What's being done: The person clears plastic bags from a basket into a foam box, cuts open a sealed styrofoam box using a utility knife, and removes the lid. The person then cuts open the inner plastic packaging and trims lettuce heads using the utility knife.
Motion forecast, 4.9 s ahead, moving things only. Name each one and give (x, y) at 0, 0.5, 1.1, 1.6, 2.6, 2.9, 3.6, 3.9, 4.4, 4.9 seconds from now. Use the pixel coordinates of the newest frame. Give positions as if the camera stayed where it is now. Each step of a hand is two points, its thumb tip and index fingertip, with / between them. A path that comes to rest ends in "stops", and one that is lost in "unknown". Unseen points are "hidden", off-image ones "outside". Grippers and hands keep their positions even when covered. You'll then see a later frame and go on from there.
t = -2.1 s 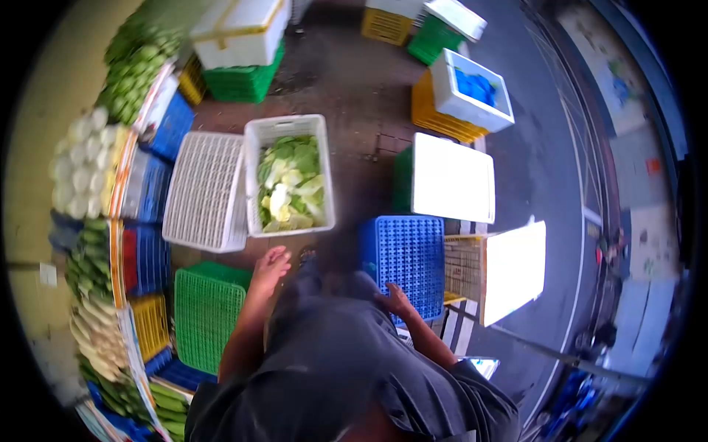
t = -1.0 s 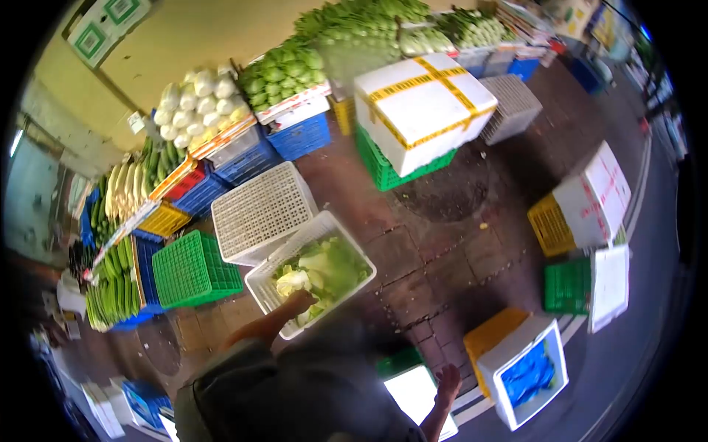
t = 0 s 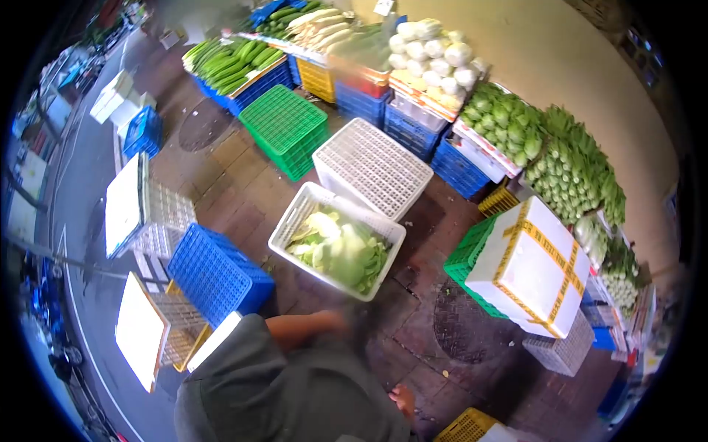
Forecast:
left hand: (349, 341)/(350, 333) (327, 334)/(324, 328) (264, 333)/(265, 338) (253, 334)/(260, 337) (278, 341)/(282, 343) (283, 341)/(286, 343) (280, 340)/(283, 342) (275, 341)/(277, 342) (288, 350)/(289, 348) (331, 306)/(327, 310)
right hand: (393, 389)/(391, 388) (384, 371)/(382, 372) (317, 317)/(320, 311) (286, 330)/(292, 328) (303, 343)/(308, 335) (306, 346)/(310, 337) (306, 347)/(300, 335) (311, 349)/(305, 336) (327, 344)/(326, 329) (383, 339)/(387, 320)

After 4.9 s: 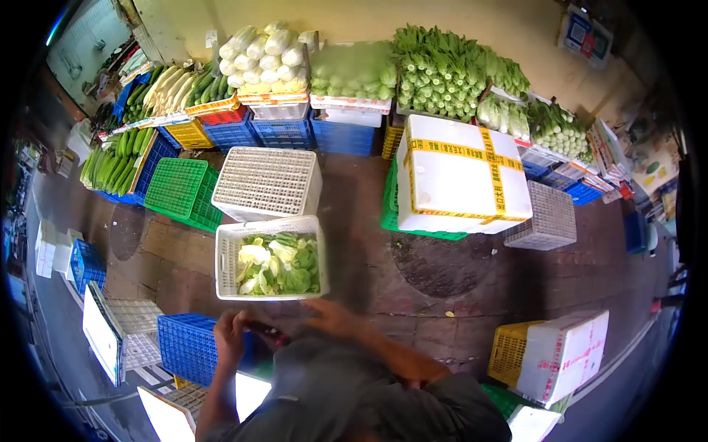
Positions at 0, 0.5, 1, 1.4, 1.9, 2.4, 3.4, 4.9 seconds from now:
red and black utility knife: (263, 330) (364, 254) (425, 186) (472, 199) (513, 235) (517, 231) (469, 227) (411, 230)
white foam box with blue liner: (458, 182) (458, 182) (458, 182) (458, 182) (458, 182) (445, 190) (445, 189) (429, 186)
white foam lid with yellow tape: (467, 169) (467, 169) (467, 169) (467, 169) (467, 169) (462, 168) (462, 171) (443, 177)
left hand: (241, 314)/(243, 319) (358, 229)/(364, 232) (428, 159)/(430, 170) (465, 182)/(464, 188) (516, 209)/(513, 204) (532, 217)/(532, 212) (528, 216)/(533, 213) (427, 120)/(418, 122)
right hand: (308, 321)/(305, 303) (369, 267)/(364, 263) (422, 192)/(417, 196) (469, 205)/(468, 205) (511, 238)/(507, 238) (515, 232)/(515, 235) (467, 228)/(469, 228) (406, 232)/(409, 234)

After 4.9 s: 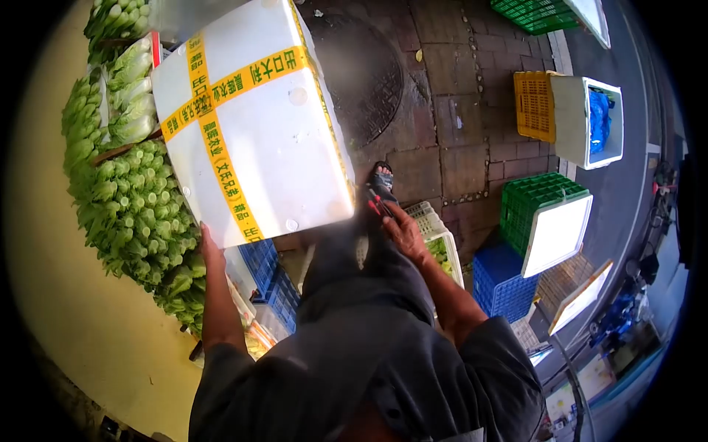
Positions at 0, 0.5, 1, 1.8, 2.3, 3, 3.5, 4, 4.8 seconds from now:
red and black utility knife: (378, 207) (403, 156) (439, 109) (450, 102) (442, 100) (438, 101) (448, 124) (431, 138) (346, 200)
white foam box with blue liner: (263, 135) (270, 126) (290, 105) (294, 101) (291, 103) (292, 106) (291, 107) (290, 110) (287, 117)
white foam lid with yellow tape: (246, 124) (256, 120) (278, 100) (275, 97) (277, 100) (278, 101) (272, 100) (269, 97) (279, 106)
left hand: (201, 225)/(207, 224) (229, 225)/(239, 224) (338, 126)/(331, 125) (403, 77)/(394, 73) (402, 79)/(395, 74) (404, 78)/(395, 74) (404, 80)/(393, 74) (411, 82)/(396, 76) (402, 97)/(397, 72)
right hand: (387, 218)/(385, 207) (402, 169)/(397, 172) (450, 117)/(444, 113) (456, 106)/(447, 103) (446, 105)/(440, 104) (450, 110)/(441, 105) (454, 133)/(446, 127) (434, 154)/(434, 141) (346, 216)/(351, 202)

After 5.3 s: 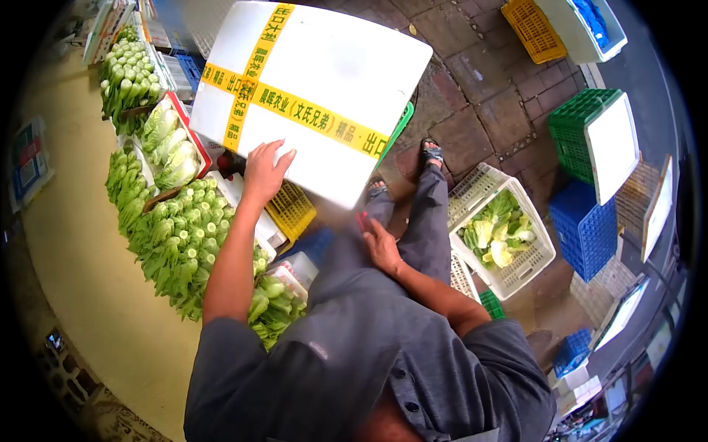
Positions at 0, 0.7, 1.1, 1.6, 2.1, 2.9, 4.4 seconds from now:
red and black utility knife: (364, 223) (471, 135) (477, 59) (455, 44) (433, 28) (388, 5) outside
white foam box with blue liner: (308, 110) (313, 95) (322, 98) (321, 97) (319, 96) (315, 96) (325, 83)
left hand: (292, 154)/(281, 142) (371, 147)/(375, 144) (381, 98)/(413, 111) (374, 106)/(406, 107) (379, 109)/(403, 107) (381, 102)/(405, 112) (394, 116)/(396, 119)
right hand: (366, 235)/(369, 220) (472, 146)/(470, 137) (484, 61)/(480, 57) (470, 44)/(460, 36) (446, 25)/(435, 18) outside outside

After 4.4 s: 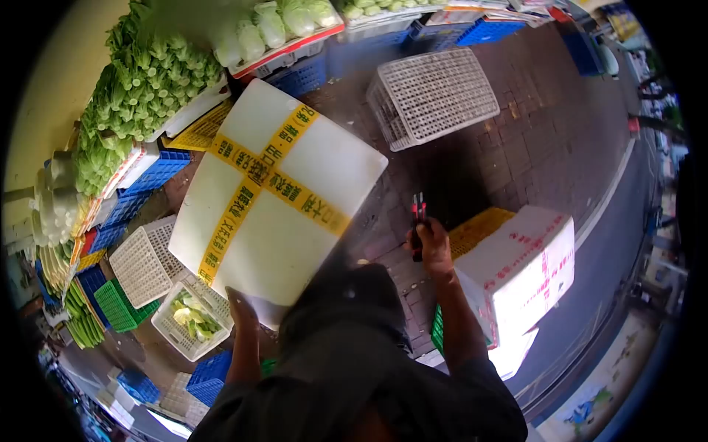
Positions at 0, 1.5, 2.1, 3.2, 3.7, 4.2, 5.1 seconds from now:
red and black utility knife: (418, 219) (286, 79) (314, 96) (409, 179) (420, 177) (335, 115) (268, 88)
white foam lid with yellow tape: (271, 197) (271, 197) (271, 197) (277, 196) (239, 189) (158, 154) (166, 152)
left hand: (229, 291)/(234, 284) (221, 295)/(233, 298) (220, 292)/(235, 295) (224, 291)/(239, 290) (166, 323)/(162, 313) (105, 311)/(120, 285) (117, 282)/(116, 280)
right hand: (420, 226)/(416, 226) (294, 82)/(287, 79) (324, 97)/(313, 94) (417, 182)/(408, 178) (419, 182)/(416, 179) (334, 110)/(331, 113) (259, 88)/(261, 91)

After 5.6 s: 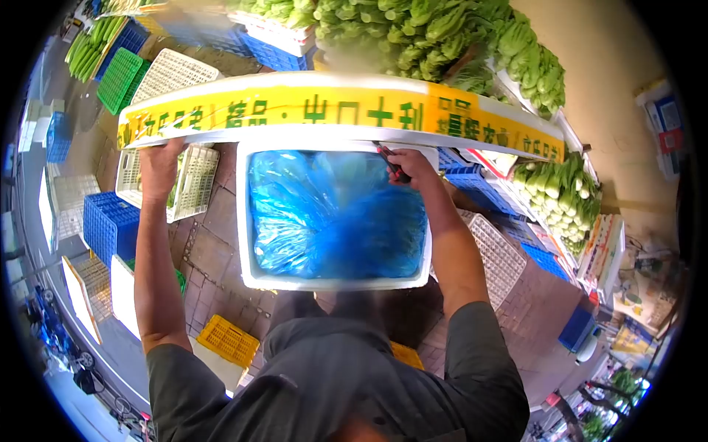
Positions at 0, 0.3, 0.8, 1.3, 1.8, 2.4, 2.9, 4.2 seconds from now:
red and black utility knife: (393, 165) (353, 160) (309, 157) (282, 161) (284, 164) (237, 187) (381, 284) (470, 328)
white foam lid with yellow tape: (337, 114) (330, 111) (315, 105) (313, 107) (314, 103) (279, 72) (266, 69) (503, 286)
left hand: (180, 130)/(181, 121) (184, 128)/(183, 120) (179, 128)/(178, 118) (177, 131)/(177, 118) (174, 130)/(173, 119) (142, 139)/(142, 131) (169, 198)/(181, 188) (341, 269)/(333, 260)
right hand: (389, 157)/(386, 156) (347, 154)/(346, 152) (304, 151)/(301, 151) (275, 154)/(274, 155) (280, 157)/(278, 158) (242, 189)/(243, 190) (366, 284)/(373, 279) (464, 323)/(460, 325)

